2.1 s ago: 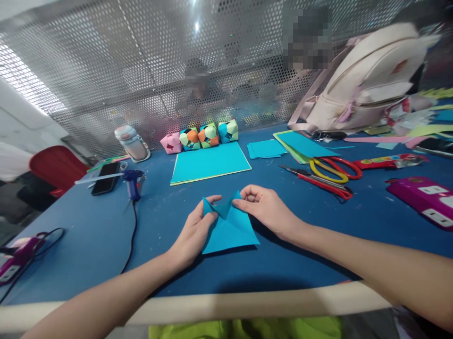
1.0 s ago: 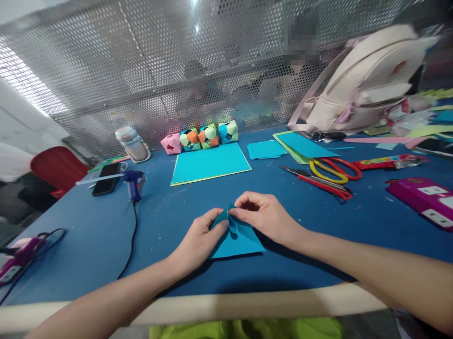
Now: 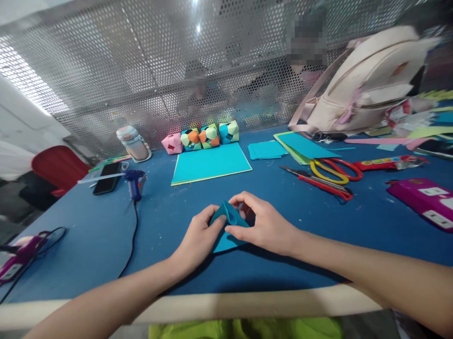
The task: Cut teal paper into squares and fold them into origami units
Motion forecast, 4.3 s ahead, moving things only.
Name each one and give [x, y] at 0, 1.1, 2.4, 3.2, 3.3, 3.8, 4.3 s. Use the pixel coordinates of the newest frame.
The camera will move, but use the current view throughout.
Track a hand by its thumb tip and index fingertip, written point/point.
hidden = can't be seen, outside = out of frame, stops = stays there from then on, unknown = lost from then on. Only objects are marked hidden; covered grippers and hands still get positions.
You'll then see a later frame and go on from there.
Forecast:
teal origami paper square: [229, 229] [228, 236] [227, 231] [231, 238] [231, 238] [230, 237] [229, 243]
left hand: [226, 215]/[228, 221] [224, 212]/[223, 213] [220, 208]/[218, 212] [222, 209]/[221, 215] [227, 219]/[224, 219] [227, 222]/[223, 227] [225, 225]/[219, 232]
right hand: [226, 228]/[229, 209] [234, 216]/[238, 222] [232, 211]/[236, 224] [231, 218]/[235, 226] [232, 217]/[236, 225] [232, 220]/[233, 223] [236, 227]/[228, 225]

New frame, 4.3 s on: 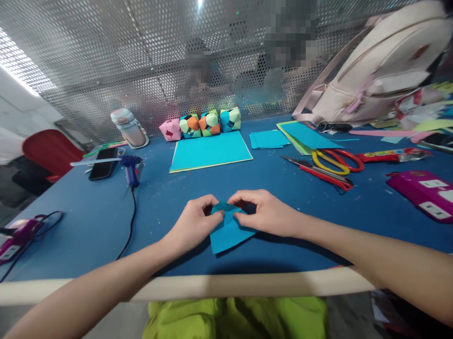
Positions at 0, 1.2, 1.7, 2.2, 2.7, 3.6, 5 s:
teal origami paper square: [228, 229] [228, 224] [229, 225] [229, 217] [229, 216] [228, 226] [227, 224]
left hand: [224, 212]/[218, 218] [221, 209]/[217, 216] [221, 209]/[217, 215] [220, 211]/[223, 214] [217, 208]/[228, 207] [230, 217]/[230, 213] [227, 213]/[225, 211]
right hand: [235, 214]/[227, 212] [235, 206]/[236, 207] [234, 207]/[231, 207] [234, 207]/[231, 207] [241, 205]/[233, 209] [240, 211]/[227, 214] [236, 207]/[226, 210]

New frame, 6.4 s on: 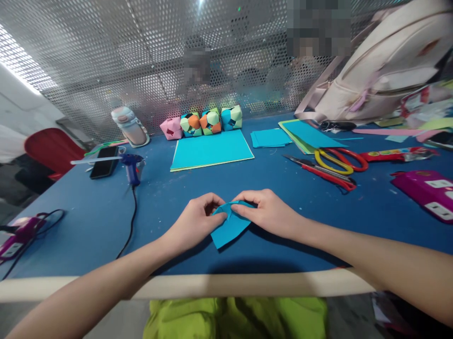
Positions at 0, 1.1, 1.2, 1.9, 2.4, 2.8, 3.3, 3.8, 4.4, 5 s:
teal origami paper square: [230, 224] [229, 230] [229, 232] [228, 219] [228, 219] [228, 220] [229, 224] [230, 215] [233, 224] [233, 220]
left hand: [226, 214]/[226, 212] [222, 217]/[226, 214] [223, 219]/[227, 217] [229, 203]/[226, 208] [229, 202]/[226, 209] [229, 203]/[228, 209] [227, 208]/[228, 213] [224, 203]/[225, 212] [224, 219]/[231, 214] [228, 212]/[229, 213]
right hand: [234, 206]/[230, 212] [232, 213]/[231, 221] [235, 216]/[229, 222] [233, 207]/[239, 219] [237, 206]/[228, 201] [239, 201]/[230, 207] [232, 209]/[230, 213] [236, 203]/[236, 209] [235, 208]/[234, 211] [237, 208]/[238, 212]

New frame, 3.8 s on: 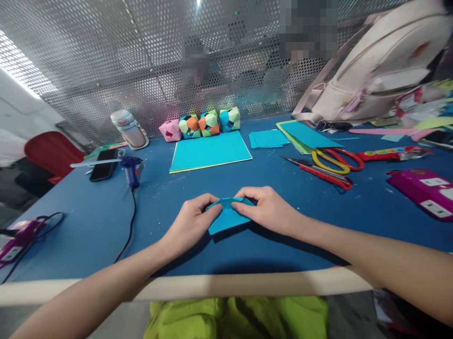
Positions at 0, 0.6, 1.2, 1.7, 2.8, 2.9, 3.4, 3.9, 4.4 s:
teal origami paper square: [228, 216] [232, 224] [231, 221] [229, 219] [237, 206] [239, 206] [243, 206] [239, 203] [238, 196]
left hand: [222, 204]/[224, 212] [223, 219]/[229, 215] [226, 213]/[228, 214] [221, 206]/[220, 215] [213, 207]/[206, 224] [215, 215]/[207, 230] [210, 218]/[200, 237] [213, 231]/[204, 249] [244, 332]/[232, 304]
right hand: [234, 203]/[234, 209] [234, 209]/[233, 212] [235, 208]/[236, 212] [233, 209]/[232, 216] [239, 194]/[244, 202] [240, 194]/[245, 202] [240, 193]/[246, 203] [239, 191]/[244, 200] [235, 191]/[242, 198]

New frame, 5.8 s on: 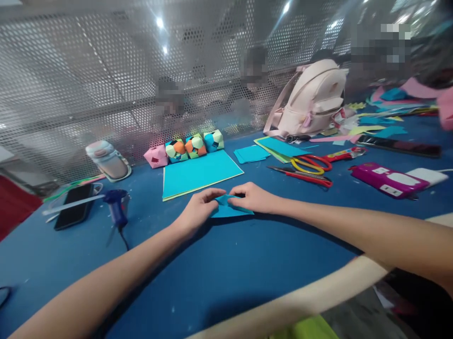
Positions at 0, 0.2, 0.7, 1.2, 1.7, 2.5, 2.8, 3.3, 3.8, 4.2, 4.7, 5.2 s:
teal origami paper square: [228, 207] [229, 207] [228, 207] [230, 215] [231, 218] [232, 224] [232, 217] [232, 217] [233, 220] [231, 218] [228, 223] [231, 220]
left hand: [218, 207]/[227, 194] [223, 203]/[228, 196] [223, 198]/[225, 195] [229, 205]/[228, 205] [229, 206]/[229, 209] [231, 210]/[229, 216] [229, 209]/[226, 216] [231, 212]/[230, 214] [234, 210]/[232, 213] [233, 208]/[230, 216] [230, 208]/[228, 211] [229, 209]/[231, 211]
right hand: [229, 201]/[230, 207] [229, 200]/[228, 205] [233, 208]/[224, 198] [235, 202]/[230, 204] [236, 204]/[233, 207] [236, 209]/[232, 211] [237, 206]/[230, 208] [243, 209]/[231, 213] [241, 214]/[232, 215] [242, 215]/[235, 217] [239, 215]/[231, 214] [235, 206]/[233, 208]

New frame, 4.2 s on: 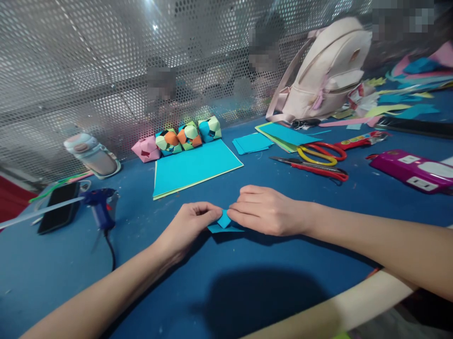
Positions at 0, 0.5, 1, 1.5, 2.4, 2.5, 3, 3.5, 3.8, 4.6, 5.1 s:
left hand: [228, 212]/[225, 219] [225, 211]/[223, 214] [224, 212]/[227, 213] [223, 208]/[233, 206] [217, 217]/[221, 220] [219, 219]/[222, 221] [221, 207]/[214, 210] [229, 213]/[222, 214] [228, 210]/[229, 217] [223, 206]/[219, 222] [222, 209]/[221, 222]
right hand: [239, 220]/[231, 220] [235, 220]/[226, 219] [231, 207]/[229, 210] [234, 204]/[232, 209] [229, 212]/[226, 215] [228, 213]/[229, 219] [233, 205]/[223, 191] [232, 207]/[226, 212] [235, 210]/[224, 211] [234, 204]/[219, 199] [237, 212]/[220, 206]

